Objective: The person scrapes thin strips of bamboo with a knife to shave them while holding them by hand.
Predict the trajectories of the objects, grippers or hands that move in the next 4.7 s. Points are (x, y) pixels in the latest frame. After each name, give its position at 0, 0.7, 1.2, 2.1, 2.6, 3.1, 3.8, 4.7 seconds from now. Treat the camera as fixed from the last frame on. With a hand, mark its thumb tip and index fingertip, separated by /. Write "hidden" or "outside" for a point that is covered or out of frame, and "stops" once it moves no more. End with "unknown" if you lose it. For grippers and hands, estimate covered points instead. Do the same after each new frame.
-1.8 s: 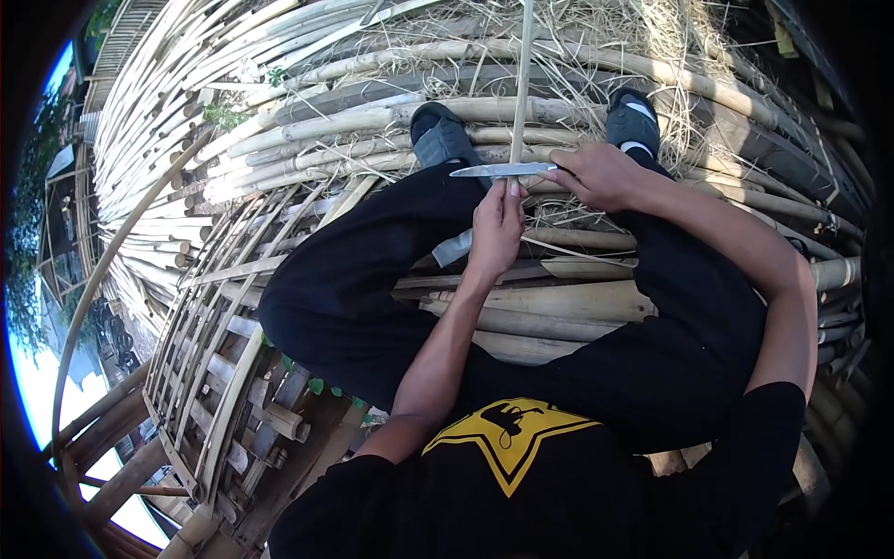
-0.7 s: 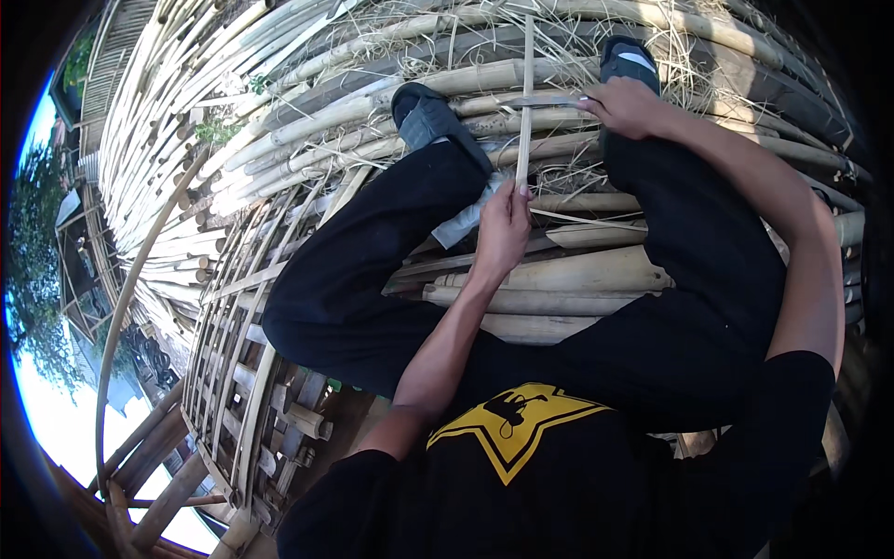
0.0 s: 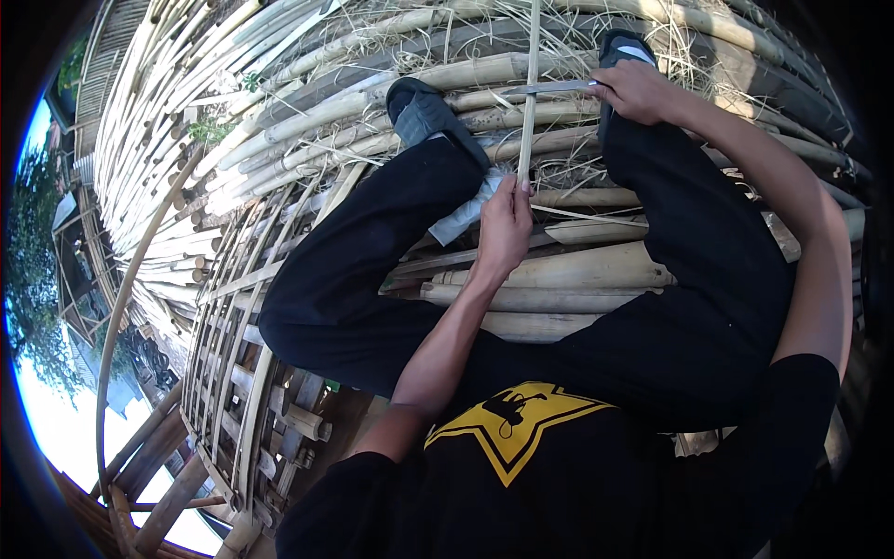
thin bamboo strip: (528, 129) (503, 117) (499, 110) (519, 102) (531, 164) (506, 204) (494, 202) (487, 189)
knife with dark handle: (567, 87) (530, 130) (547, 71) outside (550, 52) (534, 100) (528, 96) (496, 131)
left hand: (522, 181)/(526, 194) (507, 158)/(516, 173) (506, 157)/(522, 168) (513, 163)/(527, 178) (527, 160)/(550, 158) (513, 155)/(530, 145) (499, 153)/(513, 140) (486, 145)/(504, 151)
right hand: (591, 86)/(605, 86) (554, 120)/(573, 116) (546, 78)/(569, 92) (593, 0)/(616, 26) (528, 79)/(540, 100) (548, 125)/(576, 126) (544, 114)/(568, 115) (532, 126)/(547, 118)

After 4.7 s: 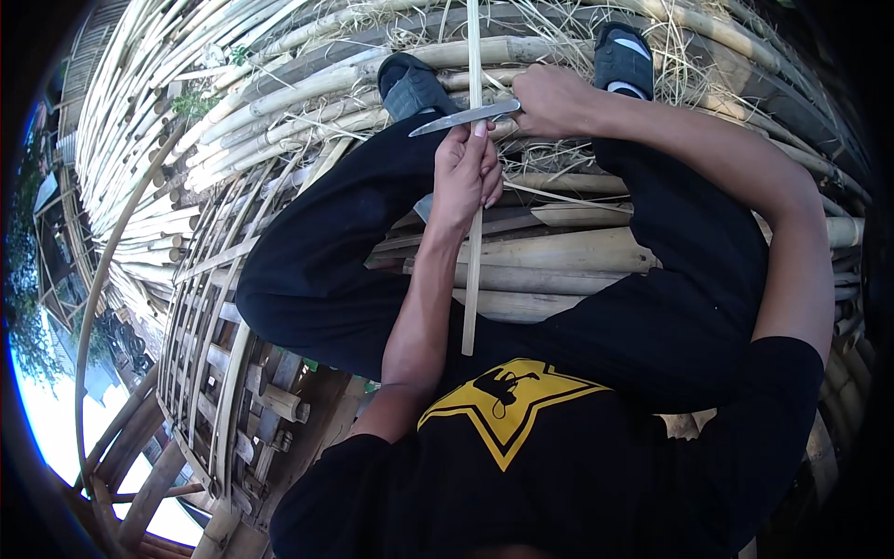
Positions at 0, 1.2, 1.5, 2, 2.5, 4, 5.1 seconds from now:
thin bamboo strip: (478, 168) (490, 181) (487, 181) (500, 191) (493, 181) (505, 180) (476, 179)
knife with dark handle: (489, 112) (505, 131) (505, 122) outside (521, 109) (574, 28) (476, 103)
left hand: (480, 123)/(497, 130) (505, 138)/(515, 151) (500, 137)/(509, 150) (517, 151)/(530, 162) (501, 139)/(513, 134) (515, 152)/(518, 166) (470, 129)/(482, 125)
right hand: (525, 110)/(540, 103) (544, 134)/(558, 129) (543, 119)/(550, 113) outside (556, 119)/(569, 114) (595, 39)/(608, 44) (497, 122)/(509, 124)

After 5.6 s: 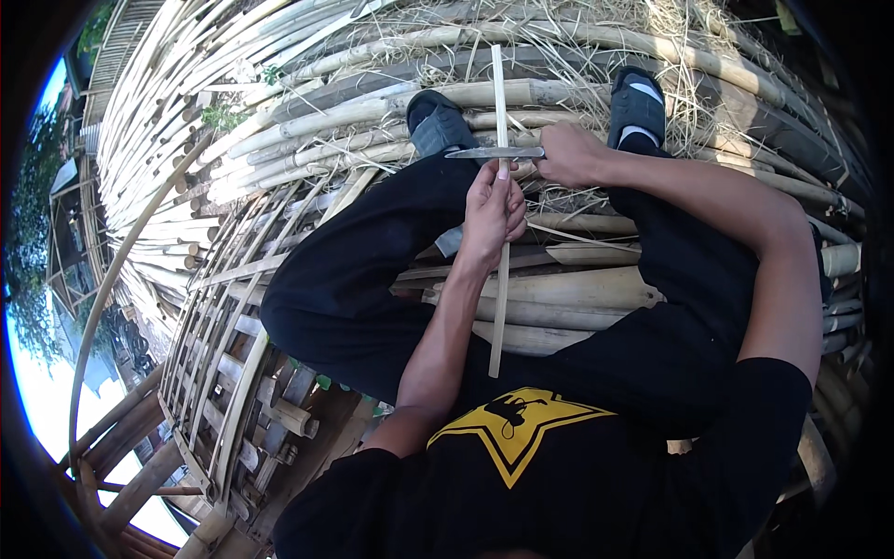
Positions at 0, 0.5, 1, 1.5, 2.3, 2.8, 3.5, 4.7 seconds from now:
knife with dark handle: (517, 152) (575, 43) (516, 154) (590, 43) (518, 119) (543, 147) (546, 126) (534, 149)
left hand: (506, 169)/(519, 168) (526, 180)/(541, 182) (509, 170)/(524, 172) (511, 170)/(525, 171) (496, 162)/(507, 168) (524, 174)/(536, 176) (520, 174)/(532, 176) (526, 178)/(534, 182)
right hand: (548, 163)/(559, 156) (594, 59)/(608, 59) (555, 158)/(565, 151) (607, 42)/(616, 46) (554, 112)/(563, 107) (579, 145)/(591, 142) (579, 133)/(594, 132) (572, 153)/(578, 148)

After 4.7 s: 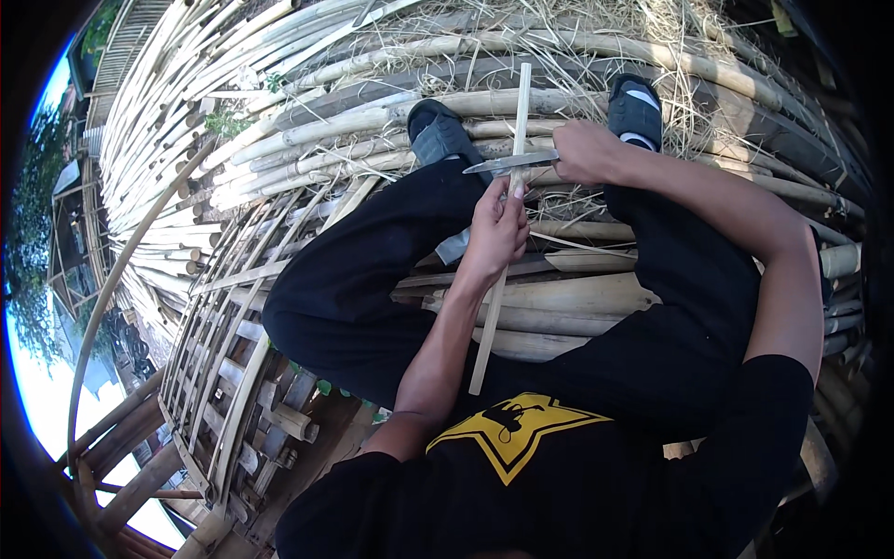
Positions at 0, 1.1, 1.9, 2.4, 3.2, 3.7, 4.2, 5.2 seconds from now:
thin bamboo strip: (510, 224) (501, 220) (519, 242) (513, 218) (456, 178) (428, 178) (464, 180) (509, 172)
knife with dark handle: (531, 159) (527, 147) (563, 93) (532, 167) (541, 149) (545, 120) (531, 52) (531, 172)
left hand: (522, 188)/(530, 192) (508, 177)/(515, 189) (529, 203)/(530, 213) (522, 182)/(531, 195) (422, 160)/(432, 159) (439, 195)/(445, 189) (462, 196)/(459, 207) (516, 186)/(527, 186)
right hand: (567, 163)/(574, 157) (559, 139)/(571, 133) (582, 101)/(593, 106) (565, 171)/(581, 169) (531, 164)/(548, 181) (546, 143)/(582, 150) (547, 76)/(575, 73) (544, 184)/(559, 181)

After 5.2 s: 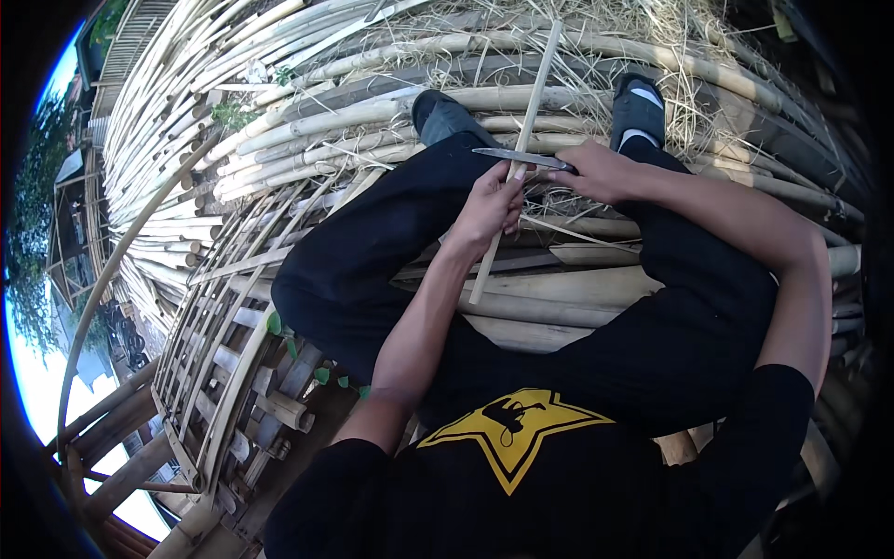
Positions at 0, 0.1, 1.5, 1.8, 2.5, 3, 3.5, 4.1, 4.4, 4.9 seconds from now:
thin bamboo strip: (518, 159) (520, 154) (573, 147) (570, 155) (564, 158) (530, 143) (523, 138) (528, 144) (490, 143) (484, 176)
knife with dark handle: (539, 161) (540, 156) (578, 121) (574, 133) (567, 136) (538, 114) (528, 135) (543, 135) (510, 106) (487, 87)
left hand: (524, 172)/(535, 174) (527, 167)/(537, 169) (378, 91)/(378, 92) (437, 108)/(466, 133) (401, 111)/(418, 126) (545, 167)/(554, 173) (525, 145)/(537, 151) (532, 149)/(540, 156) (504, 135)/(514, 140) (485, 177)/(496, 177)
right hand: (552, 172)/(566, 171) (553, 169)/(564, 171) (554, 128)/(566, 147) (552, 143)/(564, 160) (549, 151)/(564, 167) (521, 130)/(527, 155) (554, 142)/(561, 142) (562, 134)/(578, 136) (551, 82)/(569, 86) outside

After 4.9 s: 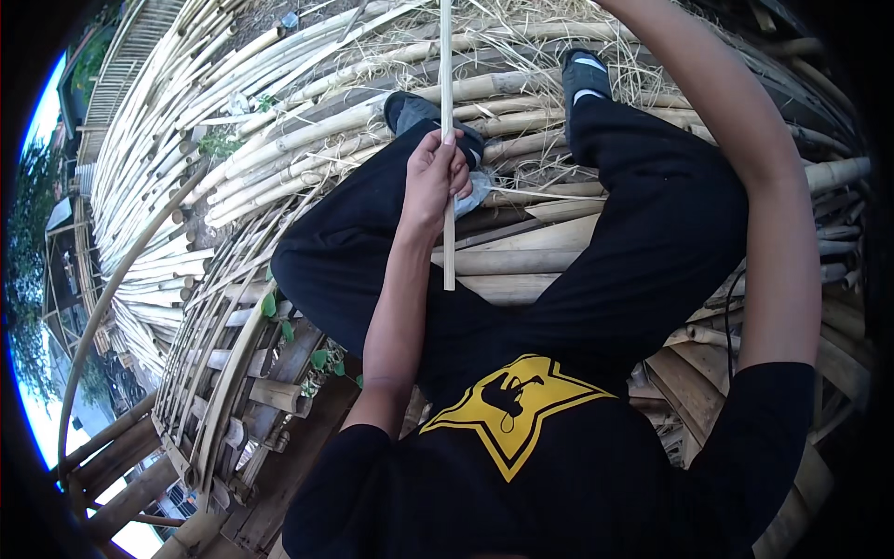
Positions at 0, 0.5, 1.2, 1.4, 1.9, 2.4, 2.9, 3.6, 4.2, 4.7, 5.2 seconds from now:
thin bamboo strip: (448, 137) (440, 141) (457, 154) (467, 156) (459, 171) (465, 172) (462, 173) (461, 171) (475, 178) (474, 169) (465, 166)
knife with dark handle: (442, 68) (399, 32) (471, 142) (479, 143) (462, 151) (529, 98) (470, 146) (489, 112) (486, 142) (508, 103) (482, 133)
left hand: (449, 137)/(460, 138) (445, 138)/(458, 135) (461, 156)/(473, 159) (474, 158)/(484, 167) (469, 168)/(474, 179) (469, 170)/(477, 178) (466, 159)/(476, 169) (466, 158)/(479, 164) (478, 170)/(482, 178) (477, 162)/(489, 169) (461, 155)/(477, 158)
right hand: outside (426, 40)/(466, 40) (486, 150)/(510, 152) (497, 150)/(518, 155) (484, 156)/(499, 163) (532, 103)/(547, 123) (491, 154)/(511, 163) (510, 122)/(524, 136) (498, 147)/(526, 158) (512, 109)/(534, 131) (500, 139)/(515, 147)

